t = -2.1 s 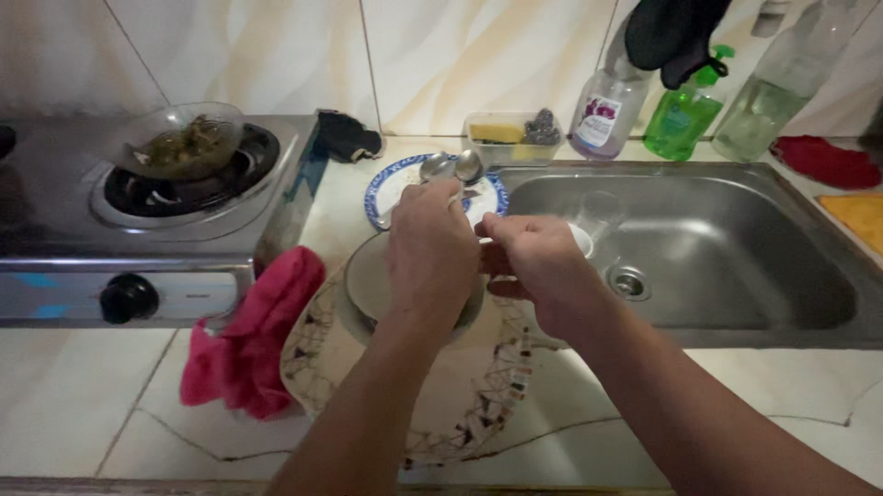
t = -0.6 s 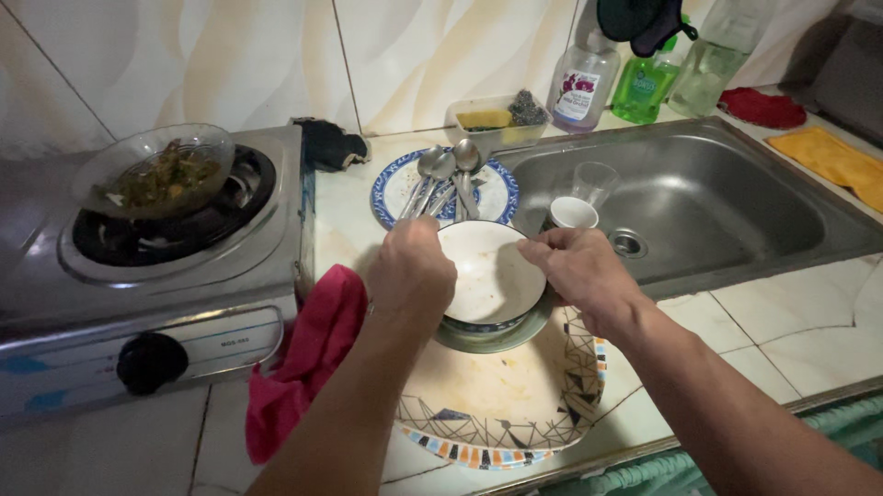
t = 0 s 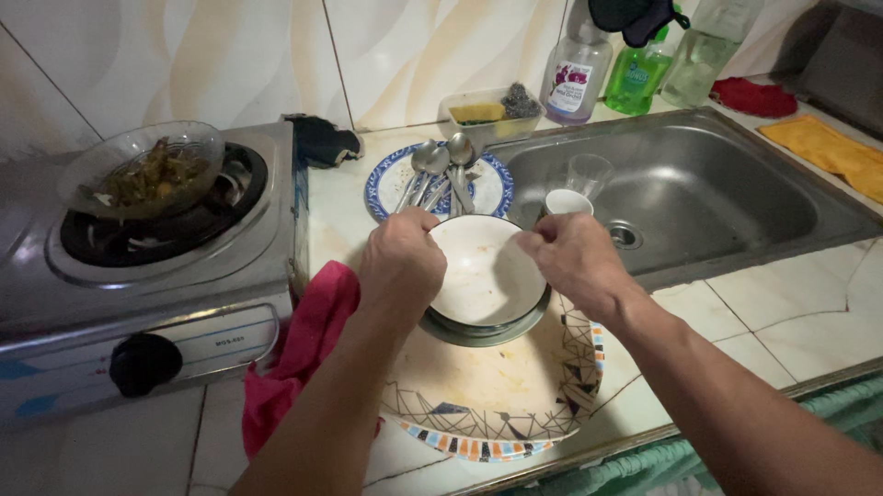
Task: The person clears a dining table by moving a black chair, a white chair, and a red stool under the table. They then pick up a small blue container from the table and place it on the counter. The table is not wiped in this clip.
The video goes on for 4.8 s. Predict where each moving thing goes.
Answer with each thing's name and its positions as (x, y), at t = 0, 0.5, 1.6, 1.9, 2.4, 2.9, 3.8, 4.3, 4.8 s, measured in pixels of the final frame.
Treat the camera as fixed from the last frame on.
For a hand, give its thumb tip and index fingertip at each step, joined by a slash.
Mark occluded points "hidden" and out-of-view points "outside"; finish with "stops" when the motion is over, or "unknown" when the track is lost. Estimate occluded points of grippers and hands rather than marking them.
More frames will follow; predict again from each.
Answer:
white bowl with dark rim: (483, 273) (476, 274) (488, 263) (493, 259) (511, 218) (470, 258) (472, 265) (481, 255) (477, 269)
pale green bowl: (483, 336) (483, 336) (483, 336) (459, 328) (457, 302) (447, 310) (470, 322) (482, 327) (482, 327)
left hand: (423, 234)/(434, 223) (418, 247)/(426, 229) (404, 221)/(407, 229) (413, 275)/(405, 251) (396, 279)/(388, 258) (395, 252)/(392, 252) (402, 260)/(412, 265) (368, 256)/(357, 235) (345, 266)/(326, 231)
right hand: (523, 237)/(528, 248) (506, 253)/(519, 254) (528, 239)/(531, 240) (538, 237)/(541, 240) (562, 210)/(569, 223) (524, 235)/(525, 244) (514, 244)/(526, 256) (509, 223)/(537, 229) (448, 226)/(482, 208)

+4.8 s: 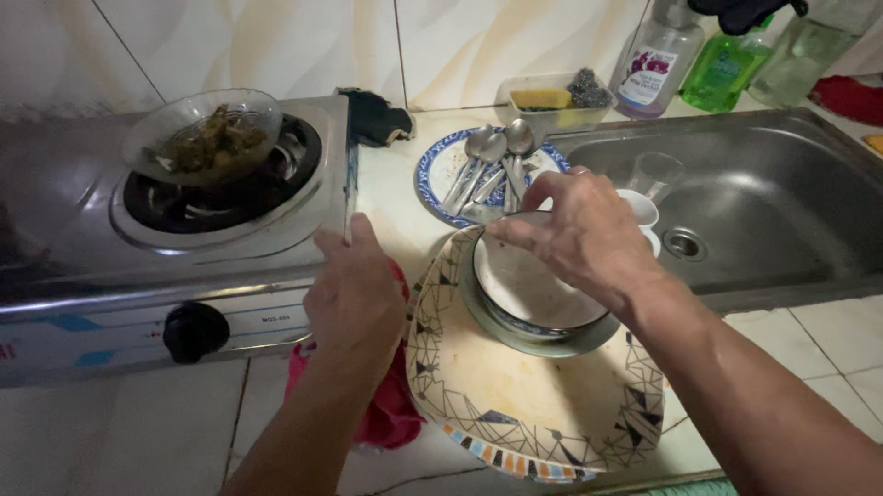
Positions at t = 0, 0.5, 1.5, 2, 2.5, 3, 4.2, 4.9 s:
pink cloth: (384, 400) (372, 363) (375, 293) (401, 315) (405, 296) (428, 354) outside hidden
left hand: (378, 271)/(359, 232) (391, 241)/(374, 249) (364, 204)/(373, 206) (378, 183)/(386, 217) (367, 242)/(370, 207) (358, 222)/(366, 240) outside unknown
right hand: (494, 234)/(531, 213) (455, 225)/(491, 177) (361, 114)/(363, 163) (386, 136)/(381, 182) (405, 71)/(378, 124) (337, 157)/(358, 186) outside unknown

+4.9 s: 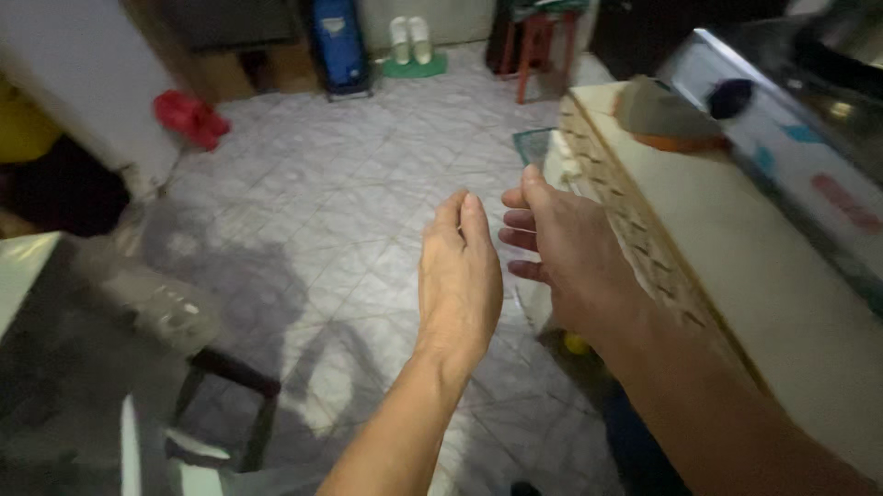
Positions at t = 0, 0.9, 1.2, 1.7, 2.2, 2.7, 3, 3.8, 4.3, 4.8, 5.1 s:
left hand: (467, 202)/(465, 199) (325, 71)/(342, 79) (261, 73)/(265, 80) (174, 67)/(182, 75) (140, 54)/(135, 67) (98, 54)/(86, 69) (35, 72)/(30, 89) outside outside outside outside
right hand: (535, 178)/(505, 205) (342, 54)/(331, 88) (277, 50)/(269, 83) (188, 42)/(189, 75) (145, 31)/(152, 63) (91, 35)/(101, 65) (27, 50)/(43, 80) outside outside outside outside

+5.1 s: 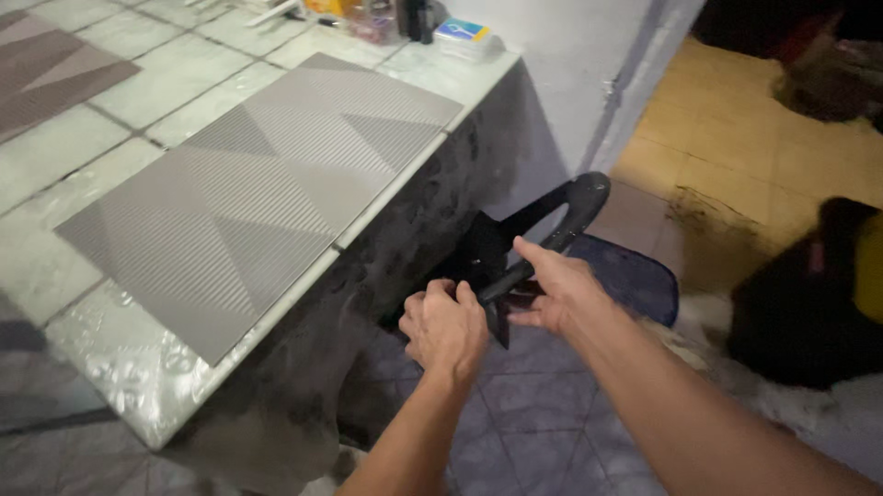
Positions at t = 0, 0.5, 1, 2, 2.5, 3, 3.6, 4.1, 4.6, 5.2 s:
black plastic chair: (517, 245) (518, 252) (518, 264) (538, 304) (524, 298) (516, 278) (505, 269) (510, 250) (498, 235) (493, 204)
left hand: (465, 285)/(450, 286) (464, 290)/(429, 302) (462, 302)/(409, 352) (483, 371)/(471, 364) (473, 362)/(451, 373) (453, 345)/(451, 339) (486, 300)/(438, 299) (506, 296)/(513, 281) (489, 284)/(497, 271) (467, 264)/(477, 240)
right hand: (517, 237)/(516, 263) (518, 252)/(507, 264) (526, 263)/(526, 267) (596, 304)/(588, 301) (596, 286)/(592, 284) (563, 264)/(562, 265) (542, 218)/(538, 238) (551, 215)/(567, 174) (539, 253)/(527, 223) (524, 222)/(507, 210)

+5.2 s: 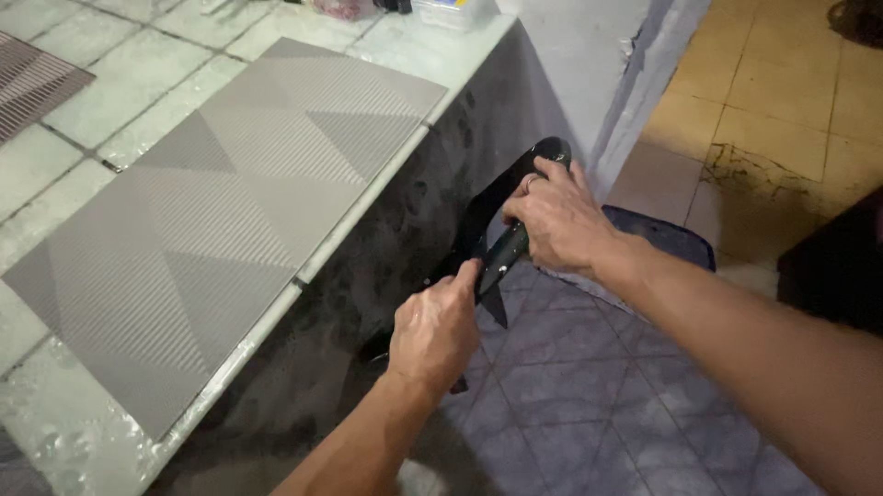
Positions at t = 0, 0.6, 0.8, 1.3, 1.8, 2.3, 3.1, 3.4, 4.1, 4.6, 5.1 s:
black plastic chair: (483, 237) (477, 225) (473, 225) (479, 220) (482, 213) (474, 218) (478, 226) stops
left hand: (460, 294)/(472, 264) (450, 275)/(460, 246) (446, 276)/(460, 245) (446, 275)/(454, 253) (442, 267)/(452, 246) (455, 313)/(421, 273) (417, 370)/(386, 301) (418, 357)/(380, 304) (191, 411)/(188, 363) outside outside
right hand: (529, 234)/(509, 219) (507, 223)/(494, 202) (512, 221)/(493, 202) (513, 221)/(491, 202) (511, 224)/(490, 201) (499, 280)/(477, 218) (474, 326)/(452, 245) (422, 336)/(406, 276) (215, 414)/(194, 365) outside outside

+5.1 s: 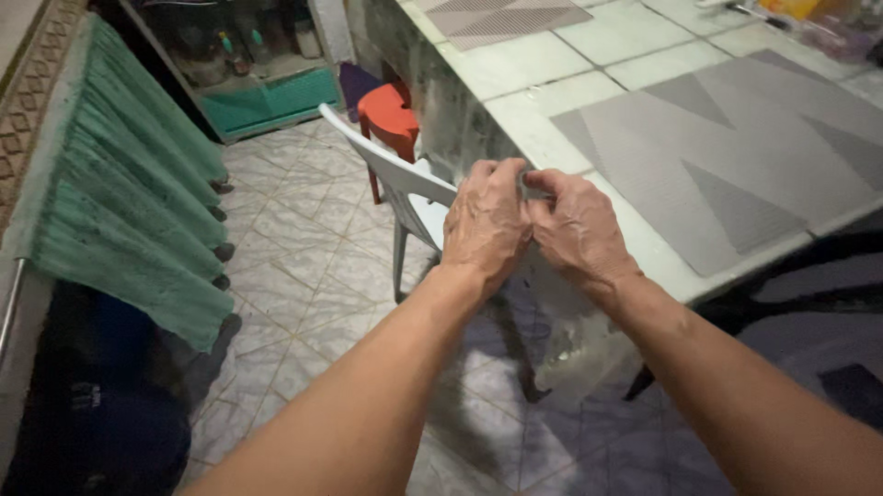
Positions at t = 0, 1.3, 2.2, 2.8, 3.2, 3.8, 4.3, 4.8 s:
white plastic chair: (411, 200) (411, 200) (351, 158) (349, 159) (349, 166) (367, 177) (380, 191) (393, 196)
left hand: (524, 198)/(521, 166) (358, 138)/(363, 131) (366, 150)/(366, 147) (362, 153)/(363, 155) (341, 139)/(345, 149) (331, 109)/(330, 126) (324, 104)/(331, 111) (320, 106)/(302, 77)
right hand: (531, 194)/(531, 176) (386, 150)/(408, 158) (366, 150)/(384, 157) (371, 149)/(387, 161) (389, 162)/(412, 174) (415, 170)/(411, 184) (419, 189)/(419, 195) (423, 187)/(418, 194)

